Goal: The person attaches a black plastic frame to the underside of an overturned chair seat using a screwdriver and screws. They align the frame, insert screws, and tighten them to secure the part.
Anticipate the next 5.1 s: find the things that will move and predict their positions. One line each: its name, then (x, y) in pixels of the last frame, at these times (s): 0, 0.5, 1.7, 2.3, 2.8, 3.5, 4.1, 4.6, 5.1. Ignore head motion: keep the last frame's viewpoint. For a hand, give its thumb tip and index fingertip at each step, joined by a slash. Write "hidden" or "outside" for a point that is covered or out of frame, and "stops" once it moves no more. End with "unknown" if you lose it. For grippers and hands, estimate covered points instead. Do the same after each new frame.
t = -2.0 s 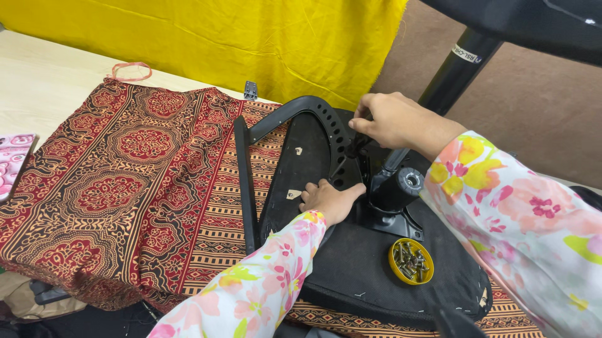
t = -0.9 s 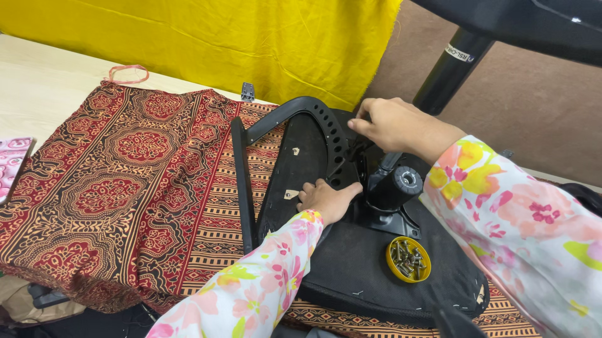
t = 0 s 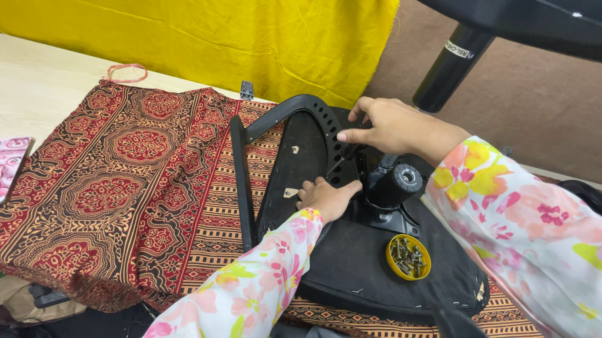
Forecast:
black-handled screwdriver: (354, 147) (354, 142) (354, 135) (348, 137) (345, 135) (346, 138) (344, 145) (345, 147) (348, 148)
right hand: (348, 139)/(359, 122) (353, 153)/(353, 129) (350, 123)/(365, 108) (342, 130)/(355, 112) (339, 121)/(345, 102) (344, 132)/(343, 118) (334, 137)/(339, 119) (338, 136)/(342, 112) (342, 141)/(346, 119)

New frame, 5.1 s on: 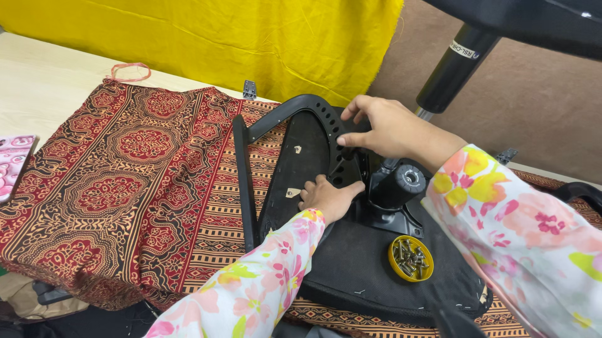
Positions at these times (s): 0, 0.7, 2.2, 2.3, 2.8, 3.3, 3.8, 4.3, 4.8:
black-handled screwdriver: (350, 147) (355, 142) (356, 140) (355, 142) (347, 144) (349, 144) (348, 149) (350, 152) (361, 136)
right hand: (344, 140)/(348, 118) (353, 127)/(352, 115) (357, 139)/(348, 119) (354, 141)/(349, 118) (343, 136)/(345, 115) (346, 136)/(350, 116) (339, 140)/(342, 114) (360, 157)/(346, 137) (359, 126)/(374, 114)

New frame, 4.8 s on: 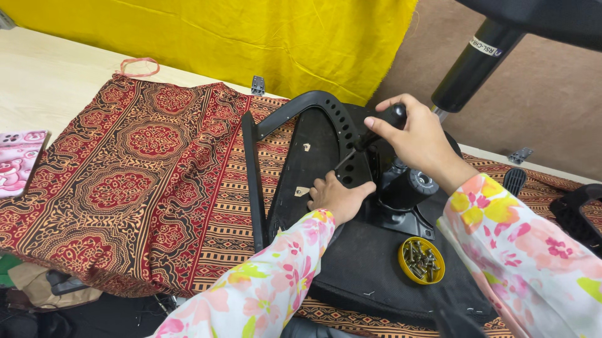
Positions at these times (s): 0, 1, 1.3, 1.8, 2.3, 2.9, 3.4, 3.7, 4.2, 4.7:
black-handled screwdriver: (370, 136) (361, 138) (358, 137) (353, 140) stops
right hand: (368, 126)/(384, 113) (354, 123)/(373, 105) (350, 125)/(367, 106) (347, 127)/(355, 115) (348, 126)/(355, 118) (353, 129)/(355, 110) (347, 124)/(352, 105) (345, 121)/(353, 117) (346, 127)/(357, 118) (346, 129)/(356, 115)

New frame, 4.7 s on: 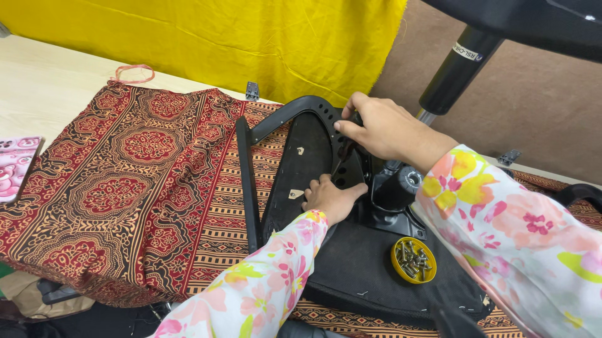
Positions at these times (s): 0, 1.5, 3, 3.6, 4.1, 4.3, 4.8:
right hand: (339, 131)/(349, 117) (350, 133)/(353, 117) (357, 148)/(348, 126) (354, 147)/(348, 121) (346, 144)/(346, 121) (349, 134)/(367, 125) (352, 131)/(359, 127)

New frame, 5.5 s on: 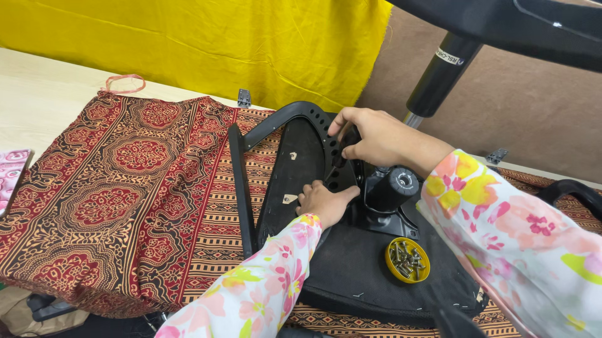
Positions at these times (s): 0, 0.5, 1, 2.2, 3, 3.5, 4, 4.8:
right hand: (342, 154)/(335, 133) (345, 150)/(342, 123) (342, 150)/(341, 125) (342, 146)/(342, 122) (346, 137)/(344, 117) (348, 135)/(354, 126) (341, 123)/(358, 117) (347, 137)/(345, 122)

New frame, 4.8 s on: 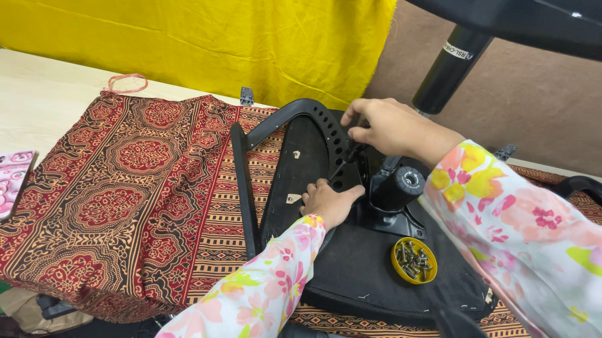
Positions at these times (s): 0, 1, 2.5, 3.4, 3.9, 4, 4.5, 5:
black-handled screwdriver: (355, 148) (354, 152) (358, 151) (356, 150) (350, 147) (349, 147) (348, 145) (341, 149)
right hand: (351, 136)/(349, 121) (341, 135)/(358, 118) (360, 140)/(362, 125) (354, 147)/(362, 122) (347, 142)/(353, 124) (346, 142)/(352, 125) (342, 143)/(348, 125) (334, 131)/(338, 123)

